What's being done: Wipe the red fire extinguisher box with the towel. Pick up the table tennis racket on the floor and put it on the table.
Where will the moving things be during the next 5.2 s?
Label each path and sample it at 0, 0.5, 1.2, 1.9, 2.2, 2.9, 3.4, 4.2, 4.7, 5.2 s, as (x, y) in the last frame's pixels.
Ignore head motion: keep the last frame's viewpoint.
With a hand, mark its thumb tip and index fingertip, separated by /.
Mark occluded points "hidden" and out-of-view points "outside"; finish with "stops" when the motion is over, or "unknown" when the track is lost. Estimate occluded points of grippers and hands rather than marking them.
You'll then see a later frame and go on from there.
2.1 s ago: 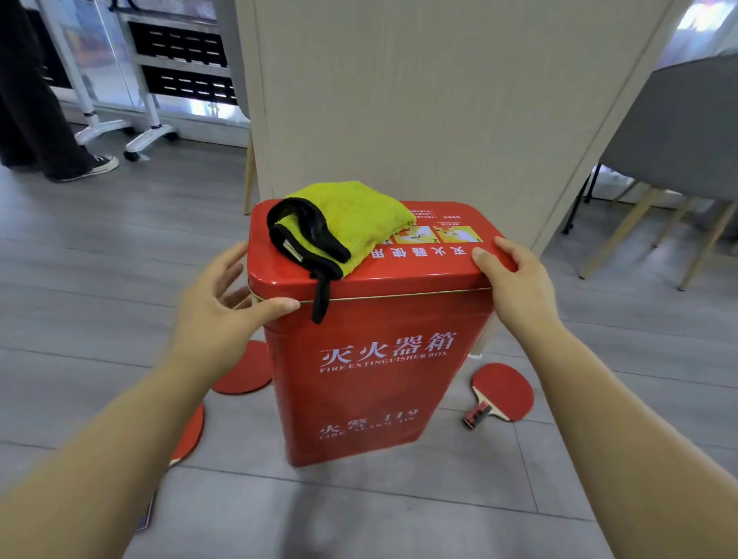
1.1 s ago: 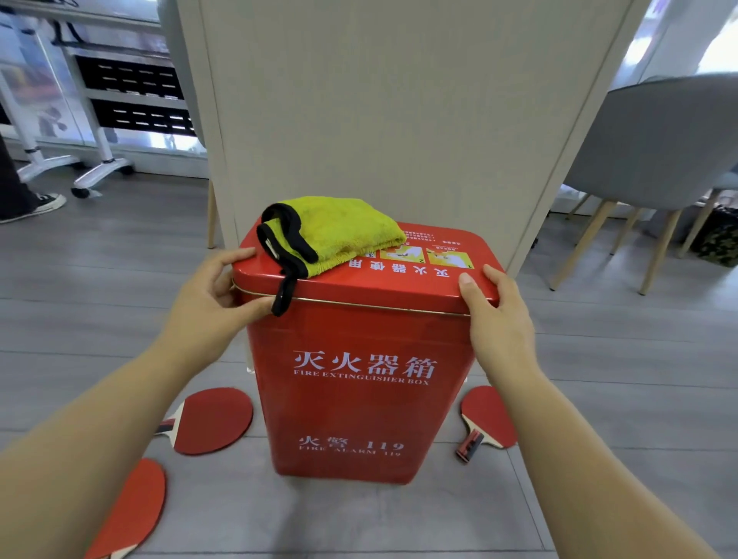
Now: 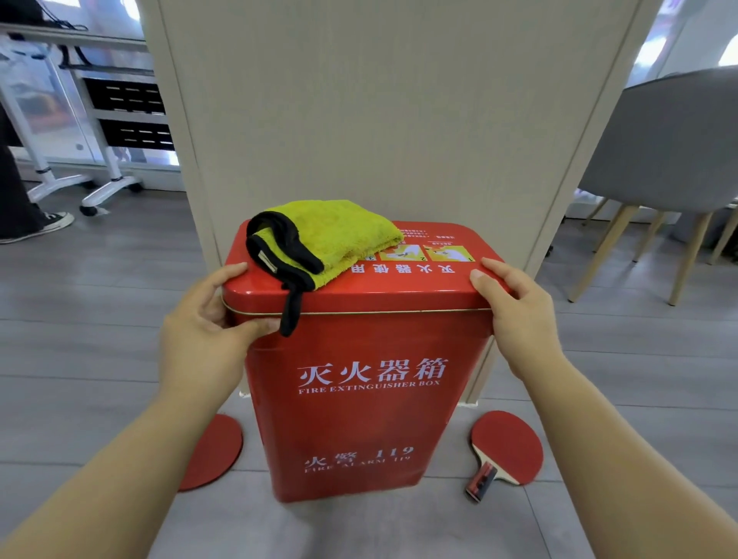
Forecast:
red fire extinguisher box: (360, 360) (359, 351) (360, 338) (369, 331) (380, 352) stops
orange-red racket with blue handle: (120, 550) (120, 550) (120, 550) (120, 550) (120, 550) outside outside (219, 446) (220, 456) (204, 498)
red racket with black-red handle: (214, 452) (214, 452) (214, 452) (214, 452) (214, 452) (214, 452) (214, 452) (206, 484) (200, 506) (214, 542)
left hand: (275, 325)/(250, 264) (261, 301)/(247, 249) (268, 289)/(257, 237) (257, 306)/(233, 249) (189, 445)/(179, 428) outside outside (146, 479)/(150, 447) (155, 509)/(143, 495) outside
right hand: (473, 269)/(477, 254) (457, 260)/(467, 249) (454, 251)/(464, 243) (445, 266)/(467, 251) (340, 369)/(350, 358) (151, 558)/outside outside (214, 498)/(216, 500) (236, 517)/(236, 520) outside

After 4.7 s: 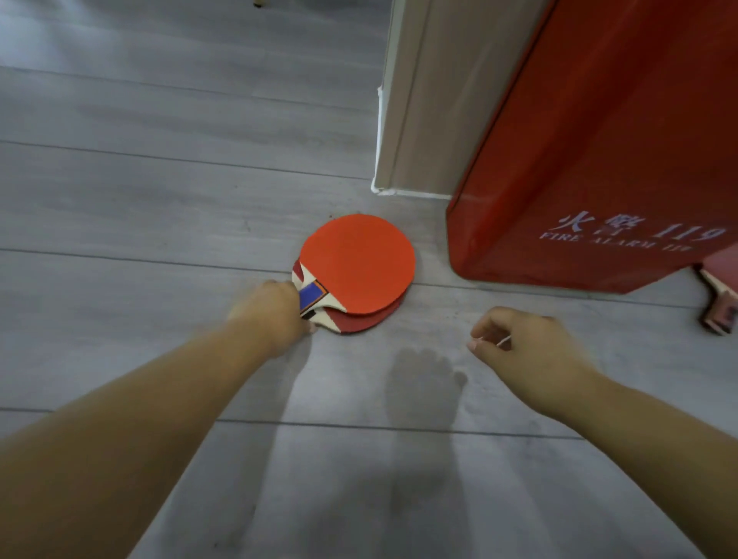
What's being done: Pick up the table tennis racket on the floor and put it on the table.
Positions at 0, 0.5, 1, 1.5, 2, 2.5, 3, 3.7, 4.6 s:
orange-red racket with blue handle: (352, 267) (361, 315) (418, 332) (477, 333) (512, 361) (498, 363) (596, 355) hidden hidden
red racket with black-red handle: (363, 320) (412, 363) (498, 375) (570, 361) (612, 391) (594, 404) outside hidden hidden
red racket with black-red handle: (722, 282) (722, 282) (722, 282) outside (685, 287) (715, 334) outside hidden hidden
left hand: (314, 321)/(289, 304) (370, 405)/(344, 412) (457, 425)/(441, 442) (536, 411)/(536, 430) (578, 446)/(579, 473) (560, 475)/(556, 481) (703, 535)/(725, 547) unknown
right hand: (467, 338)/(469, 341) (568, 415)/(571, 418) (709, 395)/(704, 388) (702, 328)/(710, 304) outside/(737, 353) outside outside unknown

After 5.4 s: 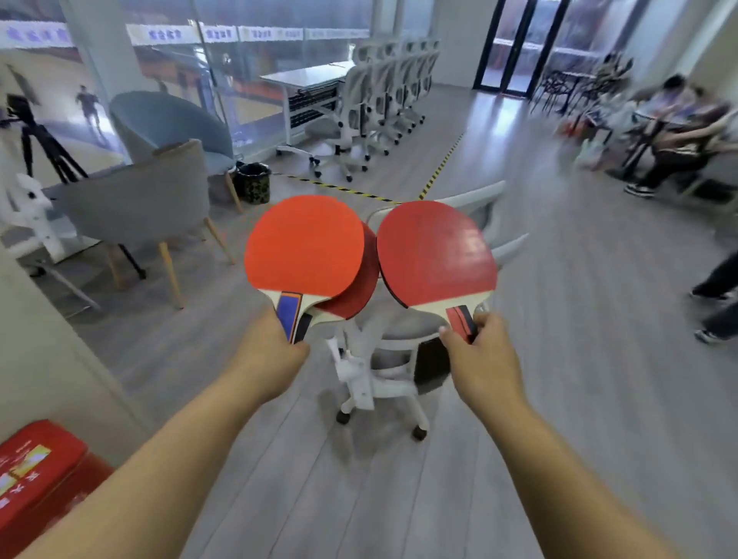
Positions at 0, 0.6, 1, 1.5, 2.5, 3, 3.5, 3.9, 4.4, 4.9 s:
orange-red racket with blue handle: (303, 256) (677, 277) outside outside outside outside outside outside outside outside
red racket with black-red handle: (355, 290) (717, 330) outside outside outside outside outside outside outside outside
red racket with black-red handle: (437, 262) outside outside outside outside outside outside outside outside outside
left hand: (302, 342)/(294, 330) (638, 343)/(633, 329) outside outside outside outside outside outside outside outside
right hand: (444, 321)/(465, 317) outside outside outside outside outside outside outside outside outside

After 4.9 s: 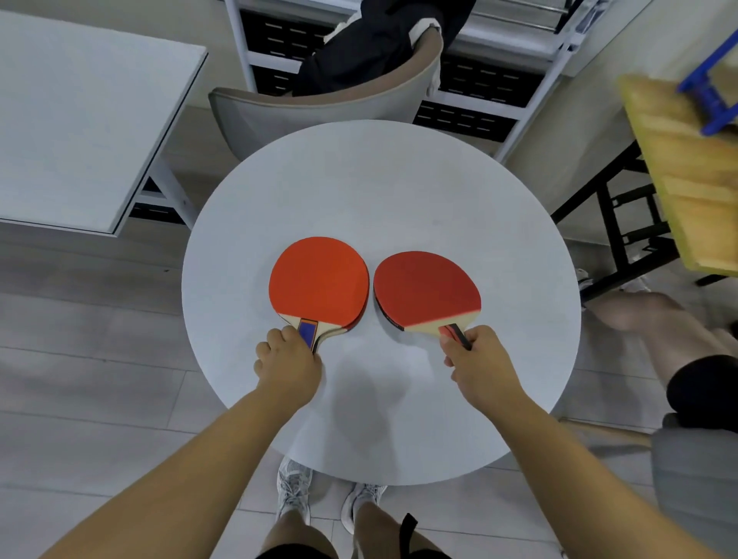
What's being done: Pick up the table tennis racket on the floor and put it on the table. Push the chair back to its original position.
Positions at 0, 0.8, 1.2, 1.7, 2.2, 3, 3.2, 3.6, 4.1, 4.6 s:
orange-red racket with blue handle: (318, 288) (281, 290) (270, 299) (269, 304) (269, 304) hidden hidden hidden hidden hidden
red racket with black-red handle: (428, 295) (330, 278) (312, 282) (306, 277) (309, 288) hidden hidden hidden hidden hidden
left hand: (313, 352)/(288, 340) (292, 367)/(297, 355) (284, 372)/(296, 352) (272, 366)/(282, 356) (267, 321)/(274, 312) outside outside unknown
right hand: (443, 329)/(453, 345) (330, 334)/(331, 335) (298, 348)/(314, 343) (297, 338)/(314, 332) (362, 372)/(383, 352) outside outside unknown

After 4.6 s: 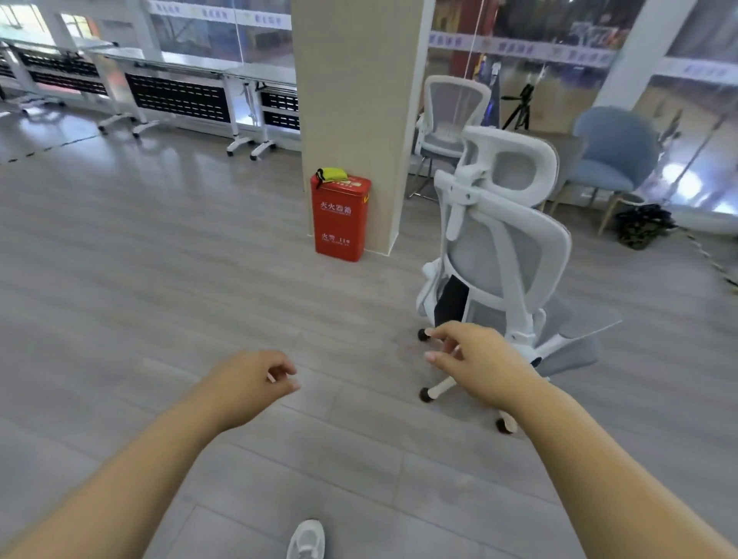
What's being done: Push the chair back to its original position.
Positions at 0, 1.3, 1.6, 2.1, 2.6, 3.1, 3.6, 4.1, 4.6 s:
white office chair with headrest: (496, 271) (479, 245) (479, 237) (480, 212) (466, 178) (456, 153) (454, 139) (455, 133) (456, 129)
left hand: (301, 382)/(297, 377) (453, 187)/(464, 179) (457, 180)/(465, 173) (458, 166)/(463, 160) (446, 144)/(450, 140) (435, 128)/(437, 125) (437, 116)/(438, 115) (439, 112)/(439, 111) (413, 120)/(413, 121)
right hand: (425, 349)/(428, 331) (503, 231)/(518, 216) (499, 222)/(513, 205) (516, 189)/(524, 179) (502, 151)/(514, 148) (487, 127)/(497, 127) (484, 117)/(491, 117) (483, 111)/(491, 109) (457, 108)/(459, 110)

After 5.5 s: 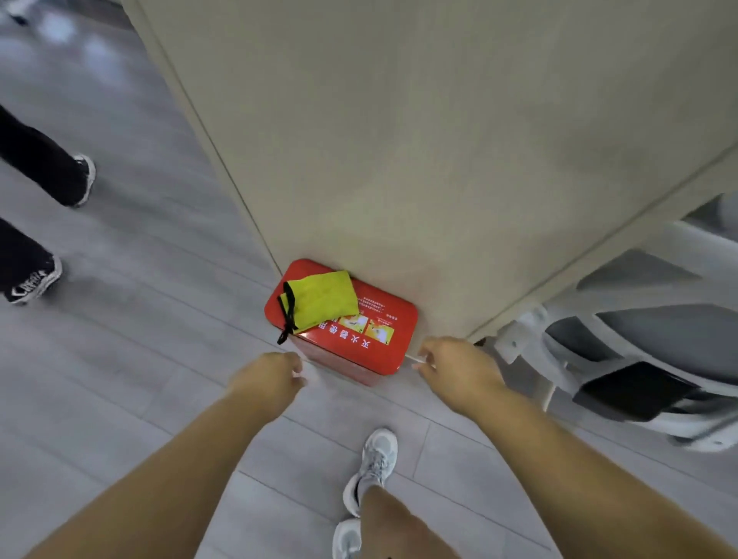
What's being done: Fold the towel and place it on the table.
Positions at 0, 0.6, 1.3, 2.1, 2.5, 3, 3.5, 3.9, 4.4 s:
yellow-green towel with black trim: (319, 300) (323, 298) (277, 298) (355, 303) (524, 446) outside hidden hidden hidden
left hand: (303, 371)/(298, 363) (300, 327)/(303, 305) (290, 254)/(292, 258) (296, 223)/(292, 198) (476, 497)/(465, 456) unknown
right hand: (414, 358)/(418, 352) (372, 318)/(376, 313) (301, 279)/(312, 272) (369, 200)/(349, 213) (719, 395)/(701, 431) unknown

